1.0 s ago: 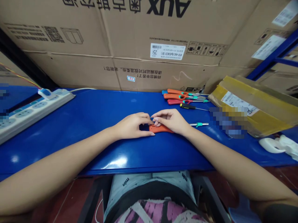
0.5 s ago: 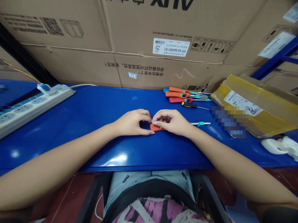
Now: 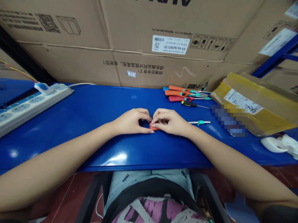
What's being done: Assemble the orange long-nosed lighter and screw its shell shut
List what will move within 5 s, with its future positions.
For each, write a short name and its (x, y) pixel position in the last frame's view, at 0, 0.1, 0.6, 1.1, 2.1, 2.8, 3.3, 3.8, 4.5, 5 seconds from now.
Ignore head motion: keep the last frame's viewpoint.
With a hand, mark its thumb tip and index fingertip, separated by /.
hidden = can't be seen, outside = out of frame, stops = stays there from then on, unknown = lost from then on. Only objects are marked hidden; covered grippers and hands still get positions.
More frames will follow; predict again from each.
orange long-nosed lighter: (167, 126) (167, 126) (166, 126) (167, 125) (171, 124) (171, 125) (172, 127) stops
black and yellow screwdriver: (192, 104) (192, 104) (192, 104) (192, 104) (189, 101) (188, 96) (180, 100) (177, 105) stops
left hand: (153, 132)/(152, 126) (153, 132)/(152, 126) (153, 132)/(152, 126) (153, 132)/(154, 125) (153, 129)/(156, 124) (154, 129)/(157, 120) (159, 137)/(161, 127) (161, 138)/(161, 130) stops
right hand: (153, 127)/(152, 127) (154, 128)/(152, 126) (156, 127)/(150, 126) (157, 128)/(151, 128) (183, 103)/(185, 102) (183, 98)/(182, 94) (188, 93)/(184, 88) (180, 100)/(176, 93) (178, 102)/(174, 94) (180, 102)/(177, 95)

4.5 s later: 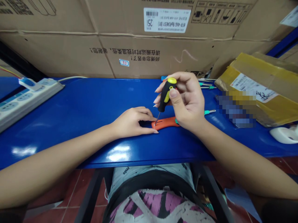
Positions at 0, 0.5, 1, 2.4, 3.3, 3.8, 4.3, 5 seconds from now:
black and yellow screwdriver: (165, 98) (166, 97) (165, 100) (163, 103) (171, 109) (169, 99) (172, 100) (170, 97)
right hand: (171, 91)/(168, 81) (173, 91)/(170, 83) (162, 101)/(162, 85) (166, 103)/(151, 85) (156, 118)/(151, 96) (167, 102)/(153, 78) (160, 105)/(158, 92) (165, 100)/(156, 87)

